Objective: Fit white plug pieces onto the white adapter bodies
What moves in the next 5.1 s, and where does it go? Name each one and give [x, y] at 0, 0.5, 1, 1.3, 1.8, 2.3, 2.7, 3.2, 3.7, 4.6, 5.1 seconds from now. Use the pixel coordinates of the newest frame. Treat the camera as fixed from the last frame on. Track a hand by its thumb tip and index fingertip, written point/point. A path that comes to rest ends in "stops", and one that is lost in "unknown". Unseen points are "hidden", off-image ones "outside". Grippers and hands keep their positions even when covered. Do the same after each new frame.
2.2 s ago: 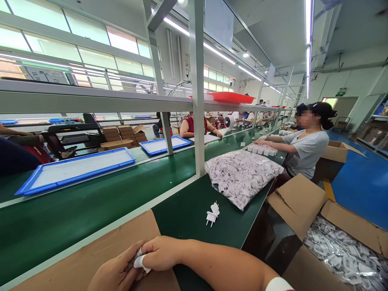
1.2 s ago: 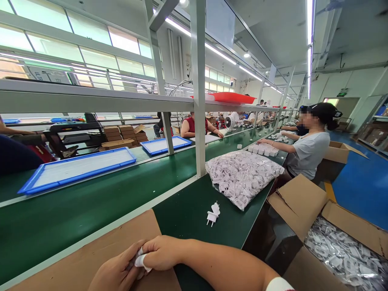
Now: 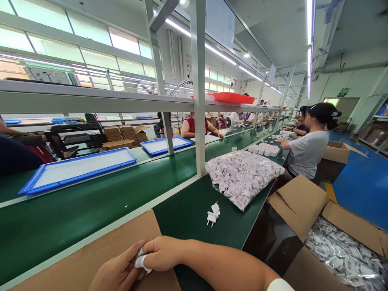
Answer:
left hand: [137, 260]/[148, 246] [137, 259]/[147, 245] [141, 263]/[151, 254] [148, 259]/[153, 244] [148, 256]/[156, 235] [154, 254]/[153, 242] [150, 256]/[149, 248] [154, 259]/[155, 244] [142, 245]/[147, 235] [146, 259]/[153, 247] [152, 262]/[146, 264]
right hand: [143, 269]/[140, 270] [143, 270]/[139, 272] [141, 269]/[139, 276] [135, 268]/[139, 274] [133, 275]/[137, 272] [130, 257]/[133, 267] [135, 253]/[139, 269] [125, 269]/[128, 279] [152, 222]/[150, 222] [150, 221]/[136, 239] [137, 239]/[140, 247]

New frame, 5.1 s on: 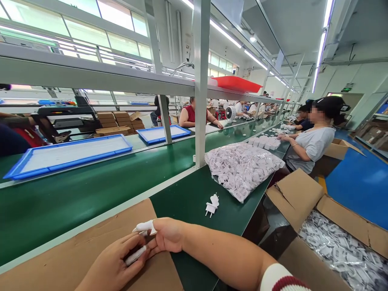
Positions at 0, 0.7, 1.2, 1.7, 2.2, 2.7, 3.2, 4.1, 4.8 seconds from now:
white adapter body: hidden [168, 172] [168, 172] [168, 172] [168, 172] [168, 172] [168, 172] [168, 172] [117, 194]
left hand: [149, 250]/[143, 252] [151, 249]/[149, 248] [152, 250]/[150, 247] [150, 251]/[150, 246] [149, 245]/[150, 244] [148, 246]/[148, 251] [147, 248]/[147, 252] [147, 247]/[147, 251] [100, 211]/[86, 193]
right hand: [133, 228]/[137, 236] [133, 229]/[138, 235] [130, 230]/[138, 234] [130, 231]/[134, 236] [156, 195]/[148, 202] [218, 181]/[225, 172] [215, 173]/[225, 162] [194, 183]/[192, 179] [151, 214]/[149, 213]

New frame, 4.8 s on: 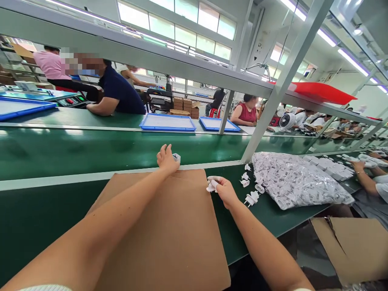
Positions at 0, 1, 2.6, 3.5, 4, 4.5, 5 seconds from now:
white adapter body: [176, 158] [188, 198] [195, 200] [198, 196] [185, 156] [190, 154] [190, 154]
white plug piece: [212, 186] [203, 191] [169, 187] [207, 185] [188, 152] [190, 149] [190, 149]
left hand: [179, 163]/[174, 148] [197, 201]/[193, 191] [197, 204]/[192, 206] [200, 202]/[198, 199] [184, 156]/[174, 155] [196, 180]/[196, 171] [200, 195]/[204, 189]
right hand: [210, 180]/[206, 178] [203, 194]/[202, 182] [201, 194]/[195, 192] [202, 200]/[199, 197] [204, 183]/[200, 177] [200, 192]/[195, 186] [201, 194]/[192, 183]

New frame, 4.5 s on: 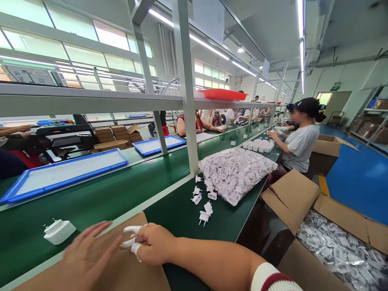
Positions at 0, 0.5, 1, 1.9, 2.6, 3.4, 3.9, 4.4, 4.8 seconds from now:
white plug piece: [196, 199] [196, 199] [196, 199] [167, 209] [157, 225] [138, 243] [130, 245] [131, 250] [126, 249]
white plug piece: [197, 191] [197, 191] [197, 191] [174, 201] [158, 213] stops
left hand: [121, 242]/[121, 227] [129, 262]/[138, 246] [131, 263]/[141, 246] [133, 261]/[141, 252] [134, 262]/[141, 252] [135, 257]/[136, 247] [130, 261]/[132, 251] [131, 263]/[132, 257] [127, 257]/[130, 255]
right hand: [134, 254]/[123, 251] [132, 259]/[117, 250] [132, 256]/[120, 252] [167, 221]/[164, 214] [155, 232]/[149, 219] [133, 245]/[126, 240] [124, 260]/[124, 243] [133, 263]/[126, 245] [130, 262]/[128, 243]

